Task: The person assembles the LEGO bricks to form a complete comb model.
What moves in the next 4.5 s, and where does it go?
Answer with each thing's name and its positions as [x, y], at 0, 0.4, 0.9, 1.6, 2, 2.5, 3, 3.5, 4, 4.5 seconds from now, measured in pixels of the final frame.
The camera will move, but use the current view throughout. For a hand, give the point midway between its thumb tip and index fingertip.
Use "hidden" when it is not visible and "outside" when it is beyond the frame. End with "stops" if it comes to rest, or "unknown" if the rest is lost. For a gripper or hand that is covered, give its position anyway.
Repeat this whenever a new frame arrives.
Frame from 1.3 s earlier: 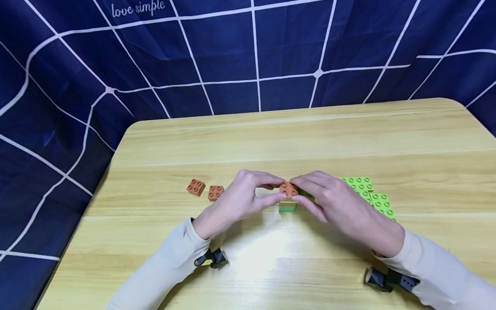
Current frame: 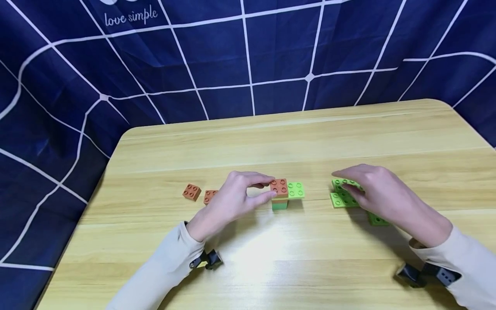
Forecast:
lime green 2x4 LEGO plate: [377, 219] [377, 219] [377, 219] [376, 205] [375, 198] [366, 192] [352, 187] [333, 181] [320, 179] [311, 180]
right hand: [346, 184] [364, 194] [383, 206] [394, 216] [395, 209] [387, 199] [373, 191] [353, 183] [337, 180] [330, 177]

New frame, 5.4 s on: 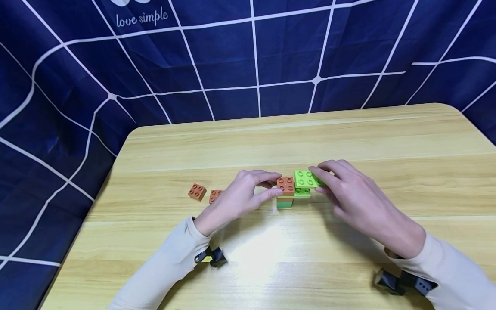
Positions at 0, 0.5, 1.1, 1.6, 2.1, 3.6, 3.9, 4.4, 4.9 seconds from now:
green and orange LEGO comb assembly: [288, 194] [288, 196] [289, 199] [287, 202] stops
lime green 2x4 LEGO plate: [310, 179] [304, 180] [298, 184] [294, 187] stops
left hand: [289, 184] [289, 185] [292, 194] [290, 196] [294, 188] stops
right hand: [321, 179] [316, 180] [309, 183] [305, 187] [305, 187] [301, 188] [299, 186] stops

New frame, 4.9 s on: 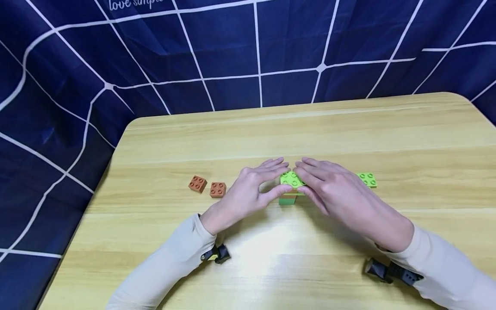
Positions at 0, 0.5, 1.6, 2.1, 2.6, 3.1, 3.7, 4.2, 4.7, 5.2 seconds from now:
orange 2x2 LEGO brick: [218, 189] [218, 189] [218, 189] [218, 190] [219, 189] [226, 188] [235, 184] [241, 182] [253, 180] [262, 177]
left hand: [298, 179] [299, 179] [248, 178] [227, 194] [225, 193] [232, 189] [243, 185] [249, 183] [258, 182] [269, 180]

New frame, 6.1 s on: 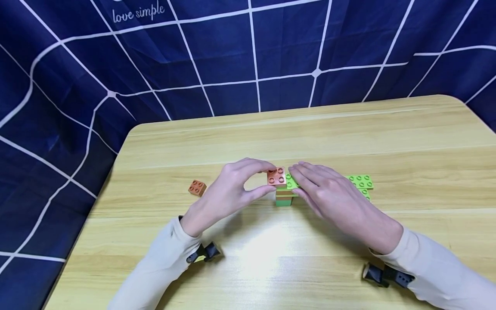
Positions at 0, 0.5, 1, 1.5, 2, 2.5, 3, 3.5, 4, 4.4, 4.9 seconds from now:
right hand: [300, 180] [300, 179] [302, 176] [301, 173] [292, 173] [293, 174] [292, 174] [293, 175] [292, 174] [291, 174] [299, 174]

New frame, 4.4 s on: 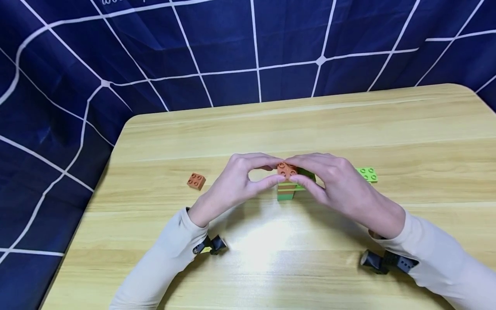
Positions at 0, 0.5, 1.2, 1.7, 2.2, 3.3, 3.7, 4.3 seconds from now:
lime green 2x4 LEGO plate: [367, 175] [367, 175] [367, 175] [364, 173] [367, 173] [369, 172] [368, 168] [359, 166]
lime green 2x4 LEGO plate: [367, 191] [367, 191] [367, 191] [367, 191] [357, 191] [355, 198] stops
right hand: [294, 170] [302, 170] [369, 172] [382, 176] [376, 176] [378, 171] [375, 170] [367, 164]

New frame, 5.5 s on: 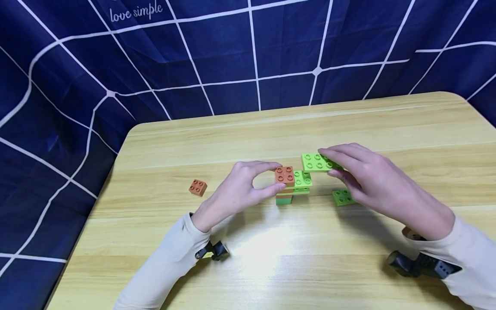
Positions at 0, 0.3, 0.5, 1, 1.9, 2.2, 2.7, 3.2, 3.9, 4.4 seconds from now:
lime green 2x4 LEGO plate: [320, 162] [310, 165] [307, 167] [301, 169] [293, 171] stops
left hand: [290, 177] [290, 176] [290, 176] [290, 176] [291, 181] [291, 182] [286, 168] [290, 169] stops
right hand: [333, 161] [323, 166] [316, 165] [311, 168] [307, 172] [306, 173] [305, 173] [300, 172] [305, 172] [305, 171]

